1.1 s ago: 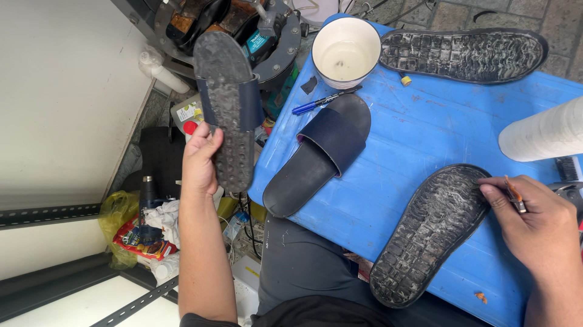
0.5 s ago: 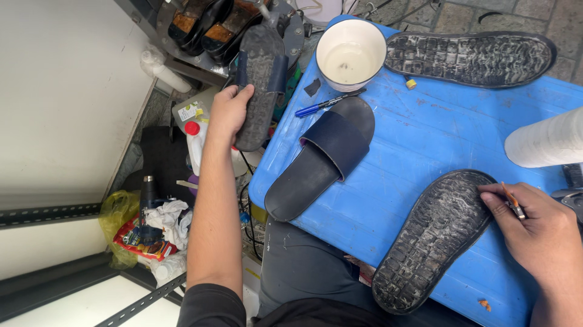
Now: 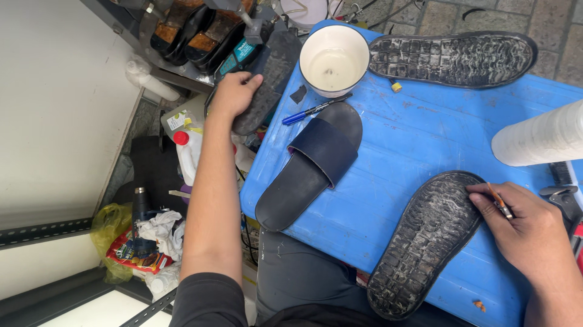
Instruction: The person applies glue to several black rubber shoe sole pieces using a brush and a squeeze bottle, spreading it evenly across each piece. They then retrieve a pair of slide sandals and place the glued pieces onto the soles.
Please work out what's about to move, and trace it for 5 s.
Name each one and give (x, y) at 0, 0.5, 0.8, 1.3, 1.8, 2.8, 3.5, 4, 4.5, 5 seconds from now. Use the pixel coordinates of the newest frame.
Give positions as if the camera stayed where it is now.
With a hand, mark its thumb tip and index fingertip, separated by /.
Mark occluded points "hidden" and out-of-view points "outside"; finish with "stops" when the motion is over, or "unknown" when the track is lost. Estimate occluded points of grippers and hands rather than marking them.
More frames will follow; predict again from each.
navy slide sandal: (268, 82) (256, 130) (293, 170) (293, 172) (235, 175) (254, 175) (298, 160) (264, 183) (275, 179) (276, 182)
left hand: (260, 77)/(254, 78) (252, 166)/(234, 166) (290, 214)/(278, 205) (295, 215)/(270, 185) (235, 190)/(228, 178) (258, 197)/(232, 173) (289, 207)/(272, 173) (291, 219)/(238, 188) (282, 208)/(272, 191) (274, 215)/(284, 166)
right hand: (475, 199)/(477, 187) (475, 196)/(481, 182) (472, 198)/(478, 184) (470, 199)/(480, 184) (468, 201)/(477, 184) (477, 207)/(486, 190) (480, 204)/(497, 189) (475, 200)/(487, 184) stops

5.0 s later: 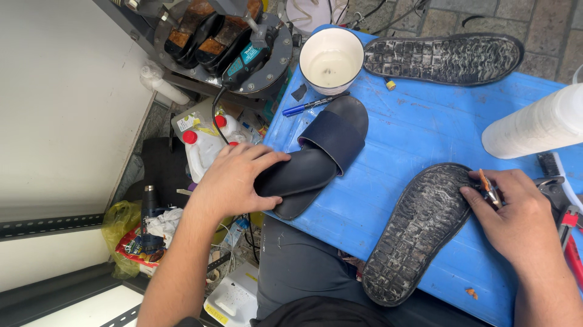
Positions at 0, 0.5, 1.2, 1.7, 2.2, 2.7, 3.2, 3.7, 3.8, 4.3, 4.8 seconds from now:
navy slide sandal: (278, 174) (285, 193) (279, 162) stops
wooden glue brush with orange bristles: (490, 190) (486, 191) (555, 198) (536, 205) (510, 216) (493, 207) (450, 181) (408, 155) (418, 158) (439, 164) (470, 177)
crumpled white cloth: (164, 225) (164, 225) (164, 225) (164, 225) (164, 225) (164, 225) (164, 225) (174, 220) (177, 218) (248, 237) (453, 160)
left hand: (276, 203)/(285, 157) (335, 185)/(305, 148) (431, 196)/(432, 172) (502, 197)/(509, 184) (510, 182)/(511, 167) (436, 143)/(433, 147) (172, 205)/(164, 203) (195, 224)/(192, 232) (194, 221)/(183, 235) (252, 242)/(237, 231) (445, 163)/(446, 128)
right hand: (465, 192)/(477, 176) (465, 191)/(476, 176) (522, 184)/(524, 175) (503, 196)/(503, 182) (505, 216)/(486, 210) (495, 200)/(469, 197) unknown

